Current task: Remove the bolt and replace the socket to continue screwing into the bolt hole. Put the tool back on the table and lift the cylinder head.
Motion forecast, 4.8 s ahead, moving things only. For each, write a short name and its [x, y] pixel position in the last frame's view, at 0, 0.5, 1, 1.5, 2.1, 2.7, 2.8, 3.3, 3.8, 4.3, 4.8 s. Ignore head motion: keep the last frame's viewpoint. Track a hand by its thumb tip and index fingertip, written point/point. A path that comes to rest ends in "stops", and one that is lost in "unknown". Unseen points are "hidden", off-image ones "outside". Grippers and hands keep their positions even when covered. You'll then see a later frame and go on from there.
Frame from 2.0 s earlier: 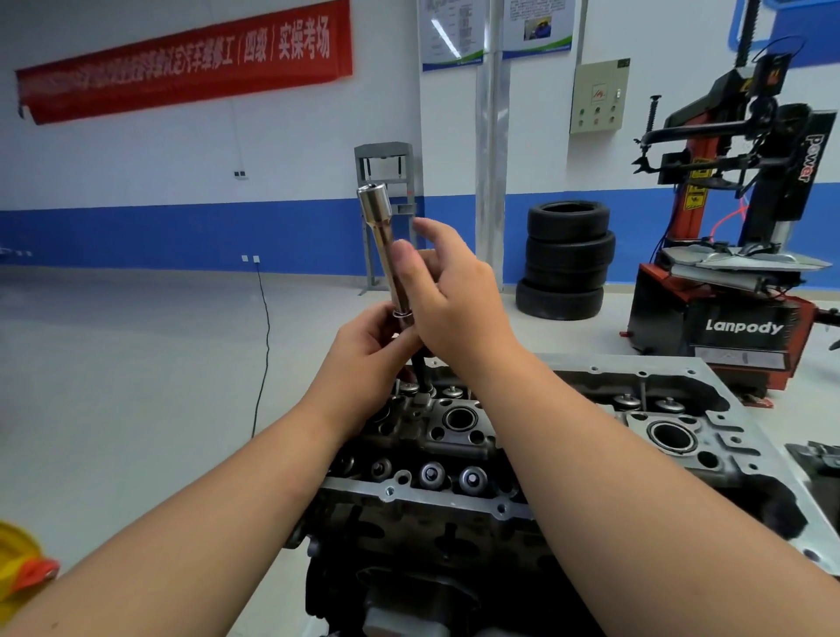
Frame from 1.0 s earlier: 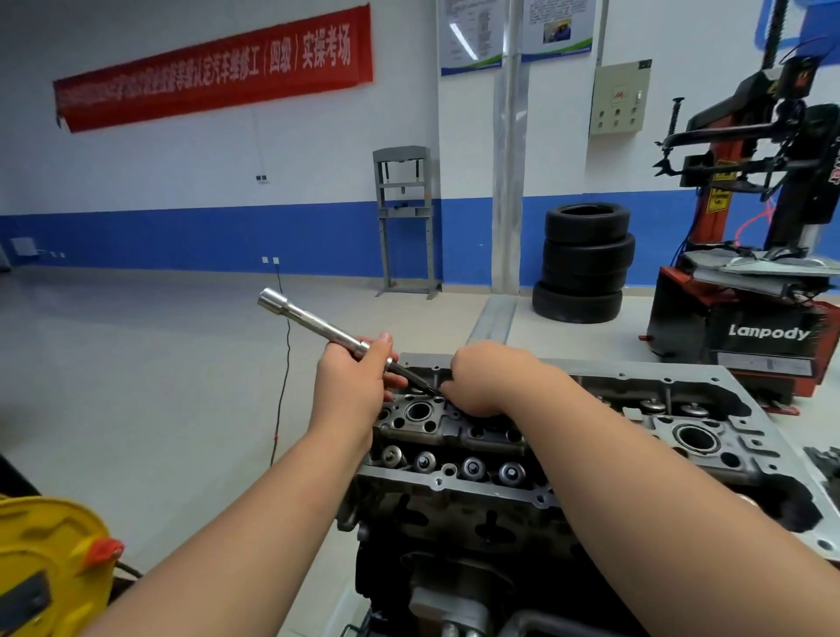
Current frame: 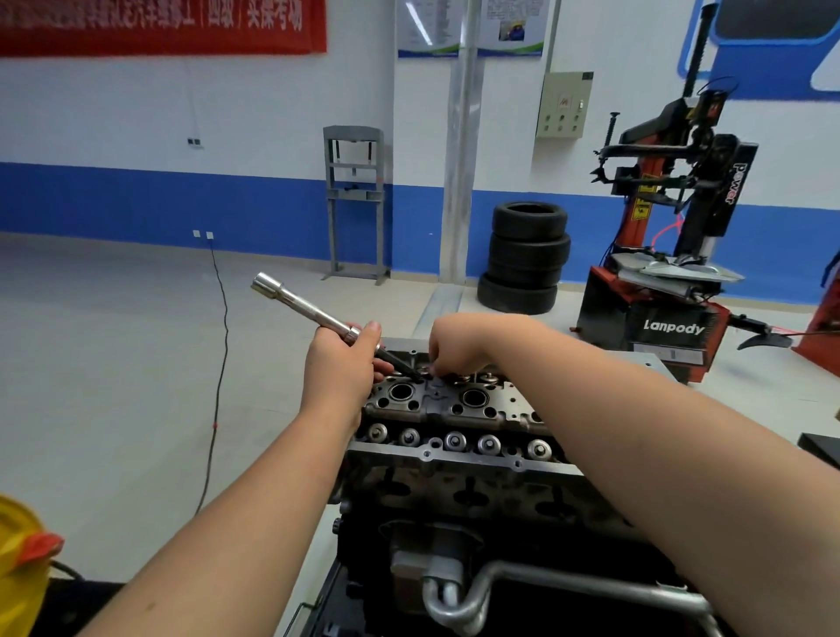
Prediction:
chrome extension bar: [299, 303] [301, 302] [302, 301] [303, 300] [298, 295] outside outside outside outside outside outside
chrome socket with long black bit: [388, 357] [389, 357] [390, 358] [389, 358] [388, 346] outside outside outside outside outside outside
long dark head bolt: hidden hidden hidden [439, 368] [521, 335] outside hidden hidden hidden hidden hidden
left hand: [366, 322]/[365, 333] [368, 323]/[365, 333] [369, 322]/[368, 332] [369, 324]/[370, 335] [372, 317]/[373, 328] outside outside outside outside outside outside
right hand: [435, 366]/[444, 367] [432, 368]/[430, 354] [437, 371]/[430, 369] [446, 360]/[435, 363] [528, 308]/[519, 301] outside outside outside outside outside outside

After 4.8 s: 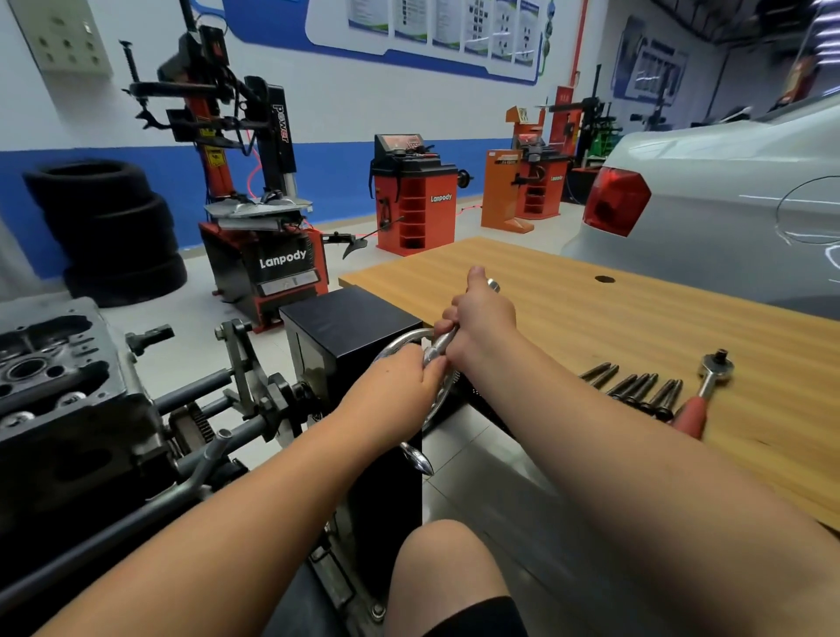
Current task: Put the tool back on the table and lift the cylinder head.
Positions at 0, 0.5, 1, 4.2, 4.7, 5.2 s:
chrome extension bar: [457, 328] [561, 298] [650, 326] hidden hidden hidden
chrome socket with long black bit: [428, 357] [480, 362] [581, 321] hidden hidden hidden
left hand: [441, 350]/[424, 377] [477, 374]/[477, 386] [572, 314]/[569, 315] unknown
right hand: [466, 266]/[454, 296] [554, 282]/[541, 281] [662, 328]/[664, 330] unknown

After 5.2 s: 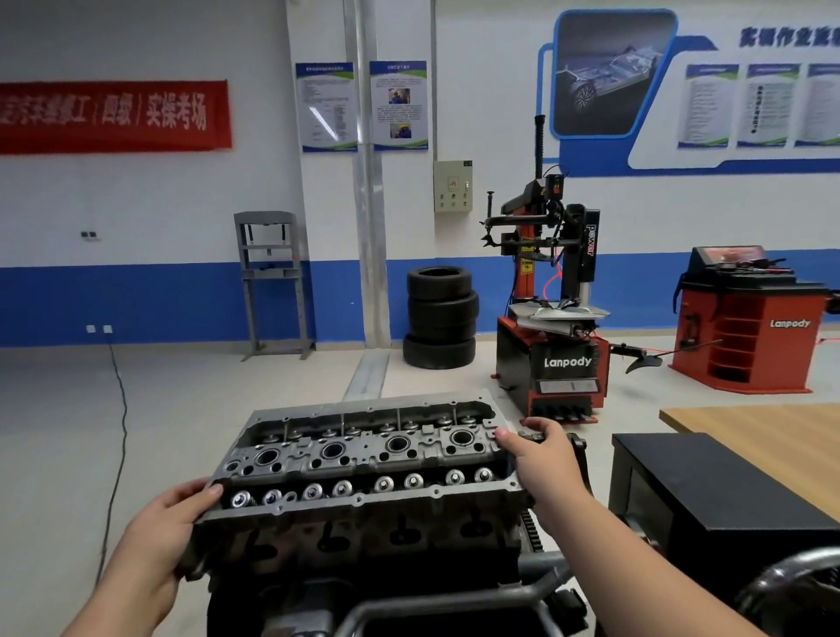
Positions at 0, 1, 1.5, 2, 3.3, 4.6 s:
aluminium cylinder head: [366, 464] [372, 465] [374, 462] [369, 466] [665, 363] outside
right hand: [494, 426]/[519, 417] [498, 429]/[520, 423] [499, 430]/[509, 428] [523, 415]/[503, 421] outside outside

